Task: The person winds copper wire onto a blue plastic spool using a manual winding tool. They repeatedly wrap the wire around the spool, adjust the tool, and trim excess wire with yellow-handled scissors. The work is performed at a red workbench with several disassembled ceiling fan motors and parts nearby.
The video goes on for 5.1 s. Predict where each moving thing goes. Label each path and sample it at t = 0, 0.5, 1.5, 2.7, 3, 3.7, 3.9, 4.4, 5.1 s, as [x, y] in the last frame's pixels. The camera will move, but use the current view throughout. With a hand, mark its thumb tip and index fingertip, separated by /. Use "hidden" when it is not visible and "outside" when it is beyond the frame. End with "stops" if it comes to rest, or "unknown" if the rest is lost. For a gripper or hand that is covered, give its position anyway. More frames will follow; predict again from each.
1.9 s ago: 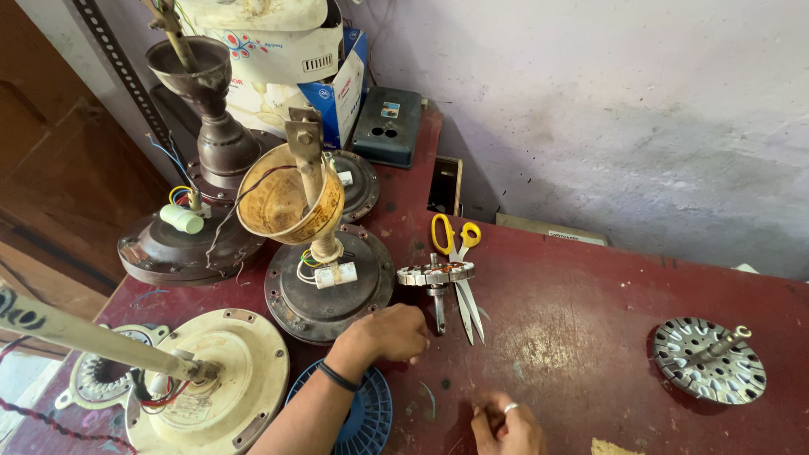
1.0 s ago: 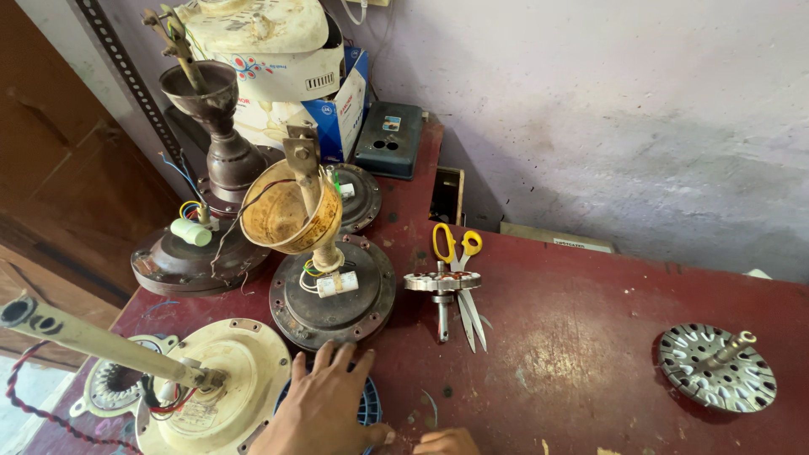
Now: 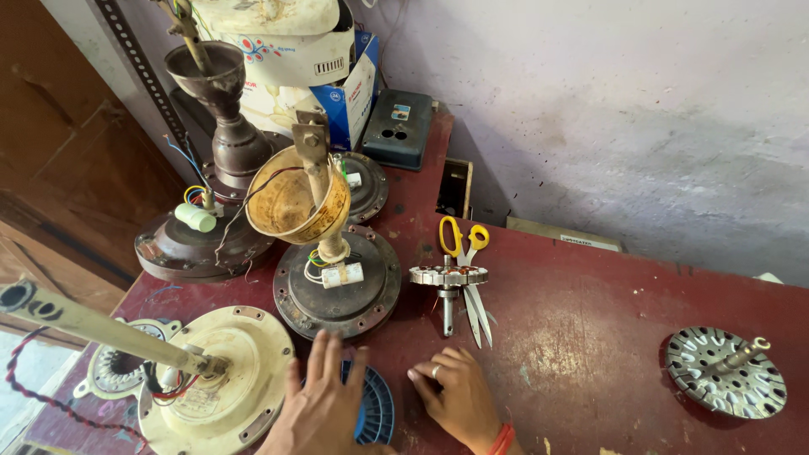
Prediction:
thin copper wire: hidden hidden hidden hidden hidden hidden [407, 366] [433, 382] [439, 330]
left hand: [360, 410]/[384, 370] outside/[403, 384] outside/[372, 350] [443, 318]/[418, 312] [449, 302]/[441, 317] [457, 294]/[467, 290] [462, 301]/[468, 294] [440, 346]/[439, 355] [435, 370]/[431, 378]
right hand: [415, 378]/[417, 376] [411, 378]/[415, 373] [409, 382]/[413, 377] [407, 400]/[412, 391] [418, 407]/[418, 384] [420, 392]/[425, 394] [420, 390]/[425, 391] [446, 377]/[441, 378] [441, 291]/[437, 291]

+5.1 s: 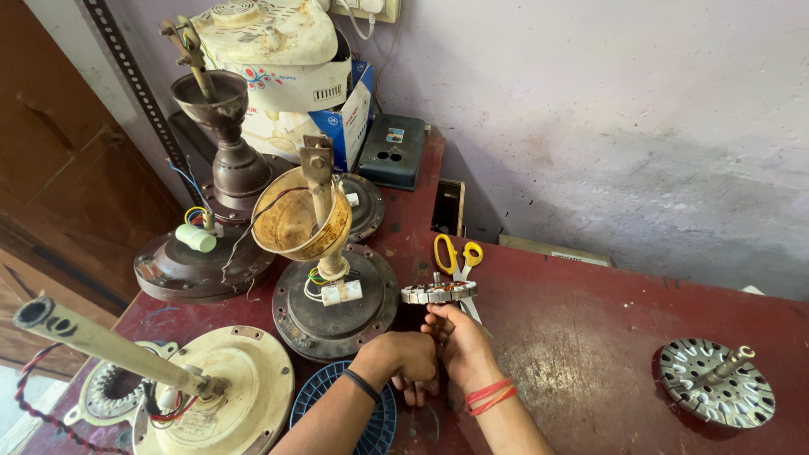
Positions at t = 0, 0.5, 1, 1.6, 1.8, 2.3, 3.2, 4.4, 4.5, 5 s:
yellow-handled scissors: [460, 277] [460, 277] [461, 276] [437, 269] stops
thin copper wire: [436, 348] [438, 361] [425, 373] [427, 377] [430, 370] [437, 352] [442, 384] [443, 387] [444, 390] hidden
left hand: [432, 389]/[429, 398] [435, 349]/[430, 358] [437, 332]/[440, 340] [439, 334]/[440, 342] [442, 342]/[437, 357] [438, 393]/[431, 408] [429, 335]/[446, 339] [431, 359]/[437, 369] [446, 347]/[448, 361] [427, 319]/[434, 339]
right hand: [437, 309]/[432, 309] [447, 360]/[437, 363] [473, 343]/[488, 322] [463, 319]/[477, 293] [480, 317]/[485, 300] [442, 316]/[433, 310] [451, 432]/[447, 423] [452, 415]/[446, 425] [450, 425]/[445, 432] [445, 427]/[445, 427]

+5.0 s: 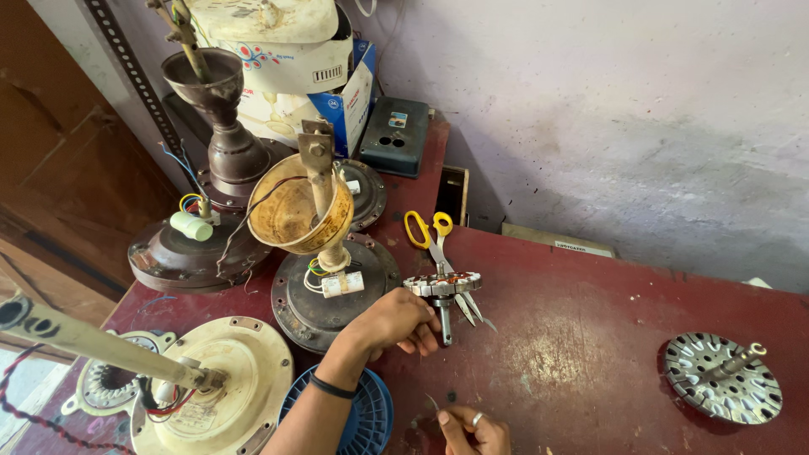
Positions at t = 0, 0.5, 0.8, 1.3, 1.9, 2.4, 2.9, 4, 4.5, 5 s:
thin copper wire: hidden hidden hidden hidden [439, 339] [442, 354] [445, 368] hidden hidden hidden
left hand: [429, 310]/[435, 329] [426, 290]/[437, 307] [418, 272]/[434, 282] [449, 351]/[468, 357] [435, 382]/[434, 398] [440, 380]/[424, 376] [437, 345]/[443, 350] [457, 301]/[466, 316] [434, 367]/[433, 383] [430, 381]/[434, 385]
right hand: [445, 415]/[444, 415] [442, 414]/[442, 417] [441, 417]/[442, 418] [441, 417]/[443, 418] [450, 301]/[435, 302] [442, 311]/[438, 312] [456, 388]/[447, 396] [450, 419]/[446, 432] [480, 366]/[469, 369] [444, 303]/[437, 306]

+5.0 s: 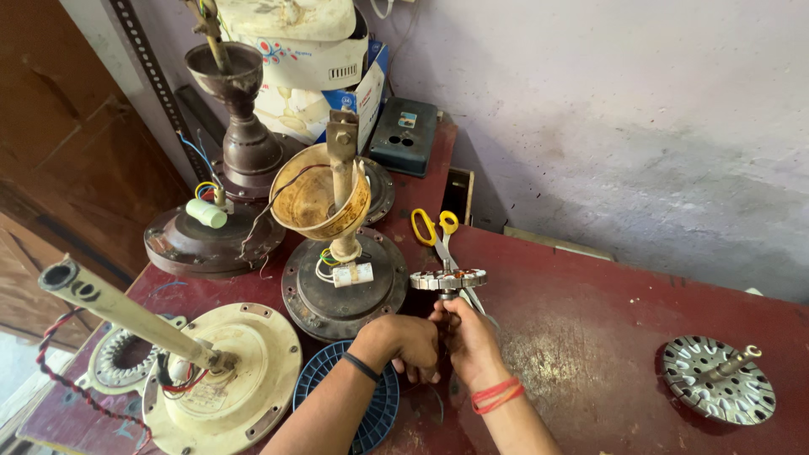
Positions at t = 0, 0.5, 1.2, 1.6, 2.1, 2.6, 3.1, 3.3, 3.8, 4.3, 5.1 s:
blue plastic spool: [346, 396] [346, 396] [346, 396] [339, 395] [344, 404] [365, 410] [352, 410] [353, 412] [366, 404] [363, 402] [354, 412]
left hand: [430, 377]/[434, 381] [423, 367]/[423, 375] [410, 376]/[394, 341] [389, 414]/[350, 338] outside/[383, 355] outside/[384, 335] outside/[413, 379] outside/[396, 368] outside/[375, 344] outside/[404, 346] [432, 332]/[409, 334]
right hand: [447, 301]/[439, 304] [451, 434]/[447, 442] outside/[371, 451] [432, 447]/[431, 442] [424, 404]/[430, 408] [417, 403]/[424, 402] [416, 402]/[421, 403] [417, 401]/[425, 403] [416, 406]/[421, 400] [414, 412]/[420, 410] [422, 405]/[426, 384]

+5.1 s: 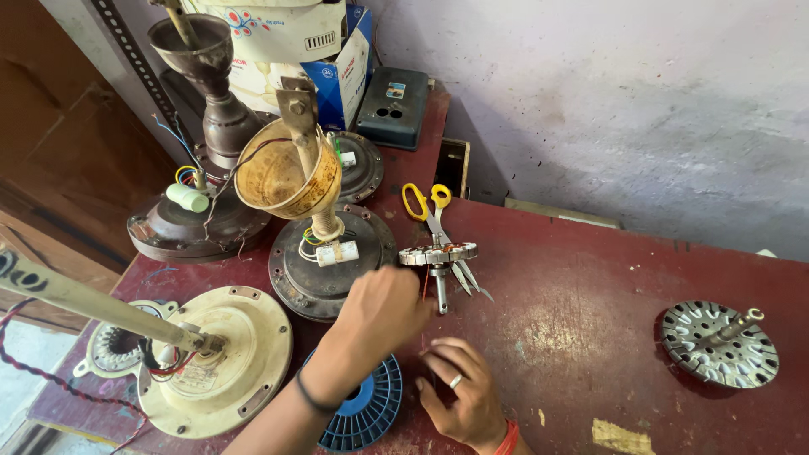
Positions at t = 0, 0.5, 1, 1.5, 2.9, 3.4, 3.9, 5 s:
thin copper wire: hidden hidden hidden hidden [430, 344] [436, 345] [440, 310] hidden
left hand: [426, 307]/[403, 310] [426, 282]/[419, 290] [426, 259]/[438, 265] [453, 282]/[468, 279] [425, 336]/[425, 332] [429, 301]/[437, 312] [426, 367]/[417, 372] [431, 272]/[440, 283]
right hand: [418, 378]/[422, 358] [427, 369]/[431, 361] [427, 369]/[431, 370] [424, 371]/[428, 371] [454, 339]/[450, 345] [452, 366]/[442, 364] [436, 283]/[431, 274] [444, 369]/[443, 365]

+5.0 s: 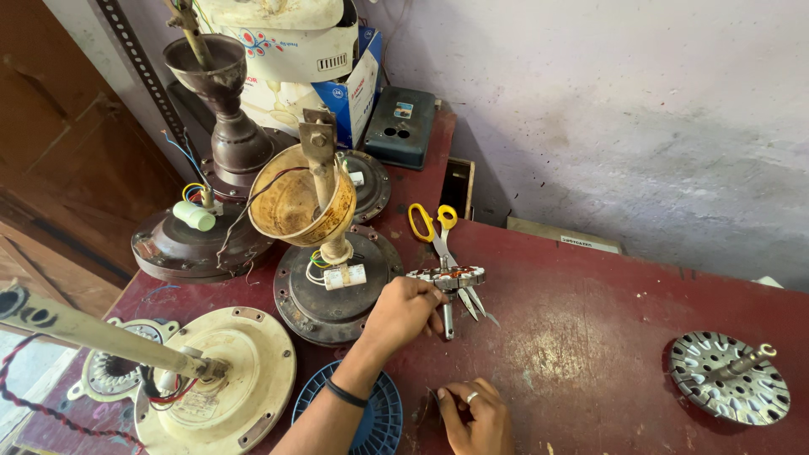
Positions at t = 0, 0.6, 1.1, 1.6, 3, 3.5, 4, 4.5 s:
thin copper wire: hidden hidden hidden hidden hidden hidden [444, 331] [449, 383]
left hand: [435, 294]/[445, 305] [462, 343]/[463, 347] [438, 365]/[430, 374] [445, 382]/[423, 369] [418, 273]/[436, 273] [446, 365]/[449, 372] [441, 380]/[434, 391] [428, 396]/[417, 378]
right hand: [446, 393]/[445, 389] [451, 393]/[450, 389] [452, 296]/[437, 296] [460, 361]/[455, 372] [454, 401]/[449, 417] [466, 388]/[458, 394] [445, 290]/[434, 291] [457, 423]/[452, 428]

